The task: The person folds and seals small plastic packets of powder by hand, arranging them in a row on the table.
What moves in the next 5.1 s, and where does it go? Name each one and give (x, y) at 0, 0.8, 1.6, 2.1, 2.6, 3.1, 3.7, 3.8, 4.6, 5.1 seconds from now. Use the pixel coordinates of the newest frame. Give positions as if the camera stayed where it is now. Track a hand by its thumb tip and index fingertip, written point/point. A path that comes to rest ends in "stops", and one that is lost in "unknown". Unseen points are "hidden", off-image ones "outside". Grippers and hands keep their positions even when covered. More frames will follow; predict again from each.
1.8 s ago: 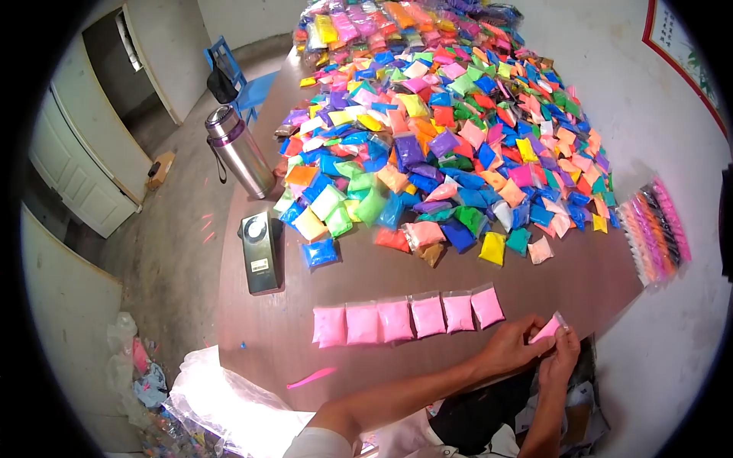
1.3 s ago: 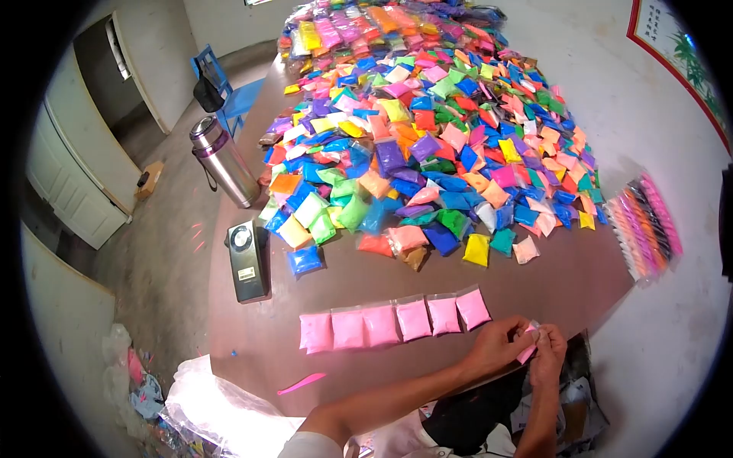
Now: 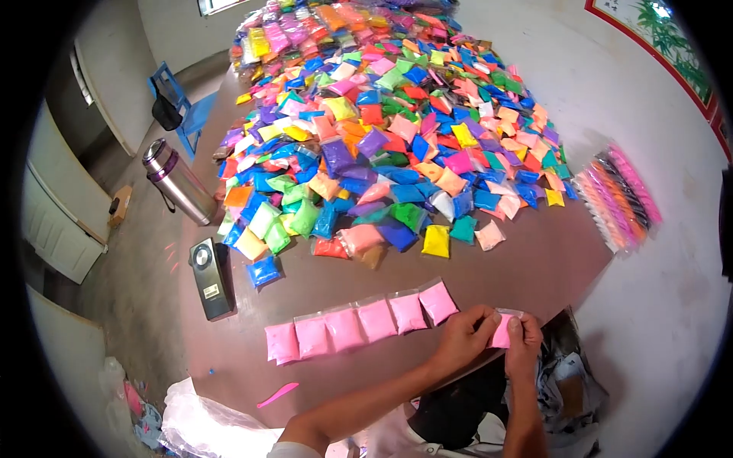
pink powder packet: (503, 330) (508, 320) (508, 318) (501, 329) (498, 337) (499, 337) (503, 332) (503, 333) (507, 319) (510, 315)
left hand: (498, 317)/(494, 323) (508, 325)/(502, 324) (505, 326)/(500, 323) (502, 323)/(497, 324) (498, 317)/(497, 321) (500, 322)/(497, 324) (500, 324)/(493, 329) (501, 322)/(495, 328) (503, 329)/(500, 323) (510, 330)/(507, 320)

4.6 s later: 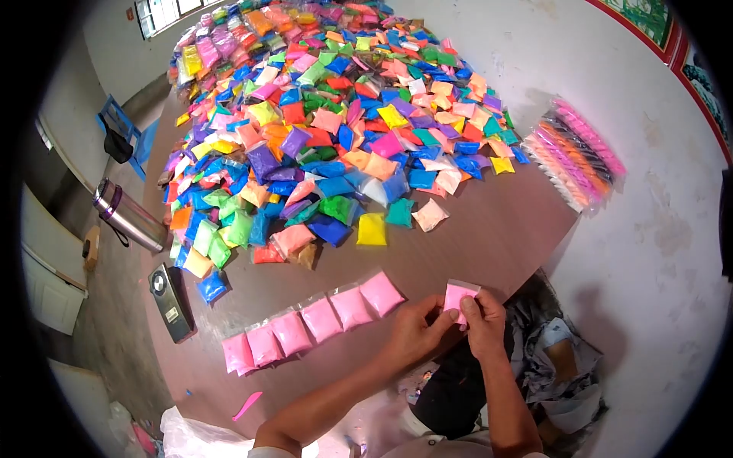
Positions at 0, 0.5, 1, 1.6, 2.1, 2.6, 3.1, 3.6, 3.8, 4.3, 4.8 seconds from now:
pink powder packet: (458, 301) (460, 297) (456, 302) (452, 306) (449, 312) (451, 325) (454, 327) (442, 402) (436, 409) (436, 412) (439, 406)
left hand: (453, 312)/(451, 307) (460, 313)/(456, 303) (454, 311)/(453, 305) (446, 308)/(443, 308) (446, 305)/(443, 306) (446, 306)/(445, 307) (452, 310)/(447, 312) (430, 394)/(428, 392) (423, 405)/(420, 402) (425, 407)/(425, 404) (429, 394)/(422, 399)
right hand: (464, 300)/(458, 295) (467, 297)/(462, 292) (466, 303)/(459, 296) (464, 302)/(458, 302) (458, 305)/(451, 304) (456, 306)/(450, 304) (459, 306)/(452, 298) (456, 395)/(444, 385) (452, 411)/(436, 399) (442, 419)/(434, 407) (445, 414)/(439, 409)

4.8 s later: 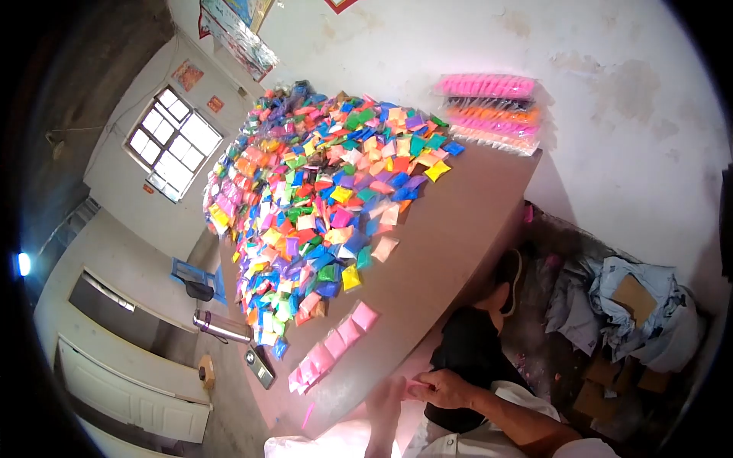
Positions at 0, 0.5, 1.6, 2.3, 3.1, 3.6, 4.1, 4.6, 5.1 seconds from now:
left hand: (400, 379)/(402, 384) (404, 383)/(406, 387) (415, 385)/(417, 381) (412, 388)/(414, 387) (413, 386)/(413, 382) (411, 385)/(411, 387) (401, 382)/(404, 384) (405, 383)/(410, 382) (410, 385)/(413, 386)
right hand: (410, 393)/(416, 391) (415, 382)/(413, 376) stops

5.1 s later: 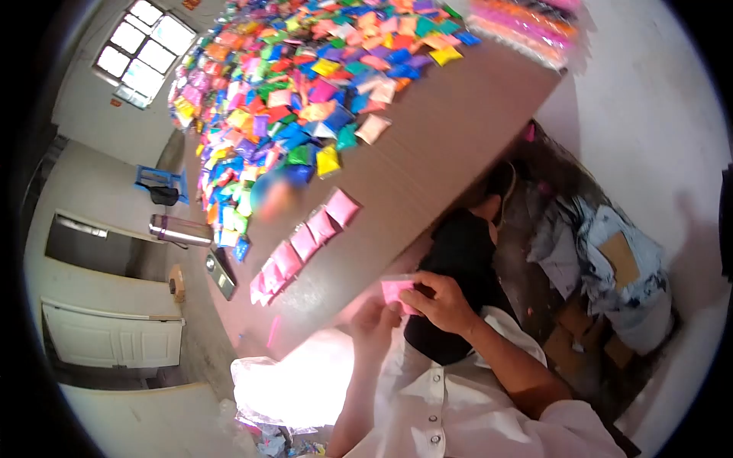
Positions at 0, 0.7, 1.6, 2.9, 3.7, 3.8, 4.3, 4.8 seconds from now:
pink powder packet: (399, 293) (400, 294) (399, 305) (402, 305) (395, 305) stops
left hand: (395, 303)/(397, 303) (405, 306)/(402, 304) (393, 300)/(395, 305) (389, 300)/(387, 297) (399, 305)/(395, 300) (397, 306)/(393, 300) (378, 299)/(382, 302) (376, 308)/(377, 308)
right hand: (404, 296)/(402, 290) (408, 294)/(404, 286) (409, 299)/(407, 294) (405, 313)/(411, 305) (407, 315)/(405, 302) (406, 316)/(405, 303) (404, 310)/(402, 301) (397, 305)/(395, 299)

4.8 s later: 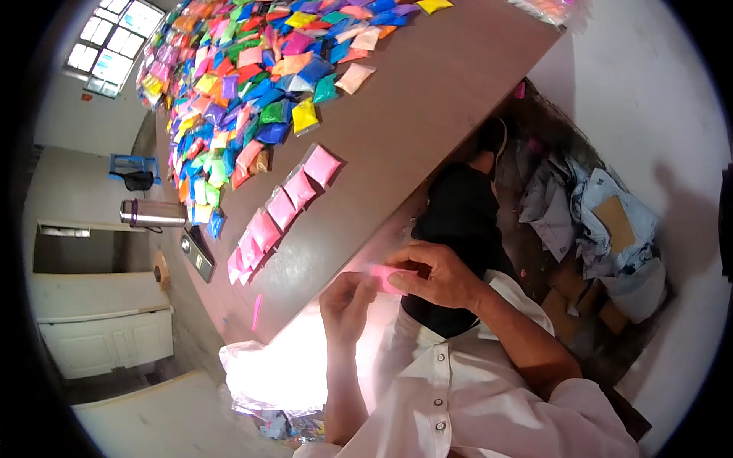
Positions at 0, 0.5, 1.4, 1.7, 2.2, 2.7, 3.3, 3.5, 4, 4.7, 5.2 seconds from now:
pink powder packet: (391, 279) (381, 285) (329, 258) (288, 205) (277, 212) stops
left hand: (369, 279)/(369, 279) (362, 294)/(362, 289) (305, 292)/(300, 281) (237, 305)/(233, 304) (241, 303)/(235, 302) (241, 303)/(236, 302) (244, 303)/(240, 302) (244, 302)/(241, 302) (237, 297)/(243, 299) (238, 300)/(243, 299) (241, 302)/(238, 300)
right hand: (395, 275)/(391, 268) (370, 282)/(371, 275) (314, 258)/(316, 248) (272, 206)/(276, 189) (264, 207)/(269, 197) (273, 188)/(277, 187) (354, 153)/(359, 152) (348, 149)/(354, 148) (350, 146)/(356, 146) (349, 148)/(357, 145) (356, 147)/(364, 147)

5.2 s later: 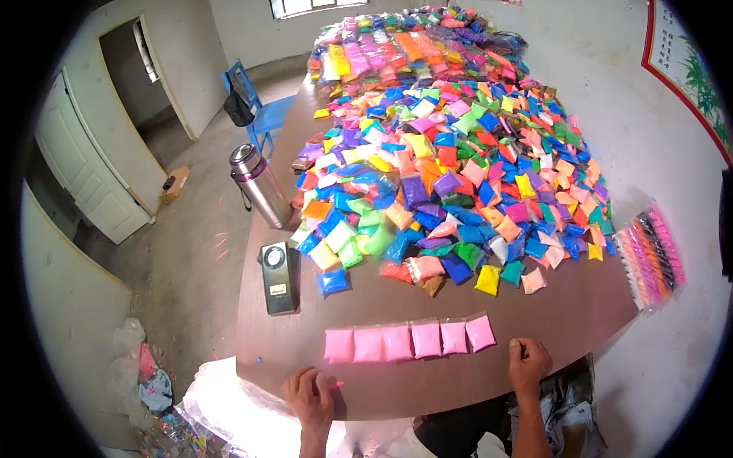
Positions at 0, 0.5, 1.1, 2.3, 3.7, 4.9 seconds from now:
light pink powder packet: hidden hidden hidden (391, 156) (497, 385) (496, 379)
left hand: (322, 377)/(319, 373) (316, 361)/(310, 355) (354, 214)/(348, 213) (388, 159)/(380, 150) (501, 377)/(500, 378) (492, 375)/(486, 375)
right hand: (517, 343)/(519, 345) (518, 343)/(520, 344) (519, 343)/(521, 345) (521, 343)/(525, 345) (498, 380)/(496, 370) (507, 371)/(504, 367)

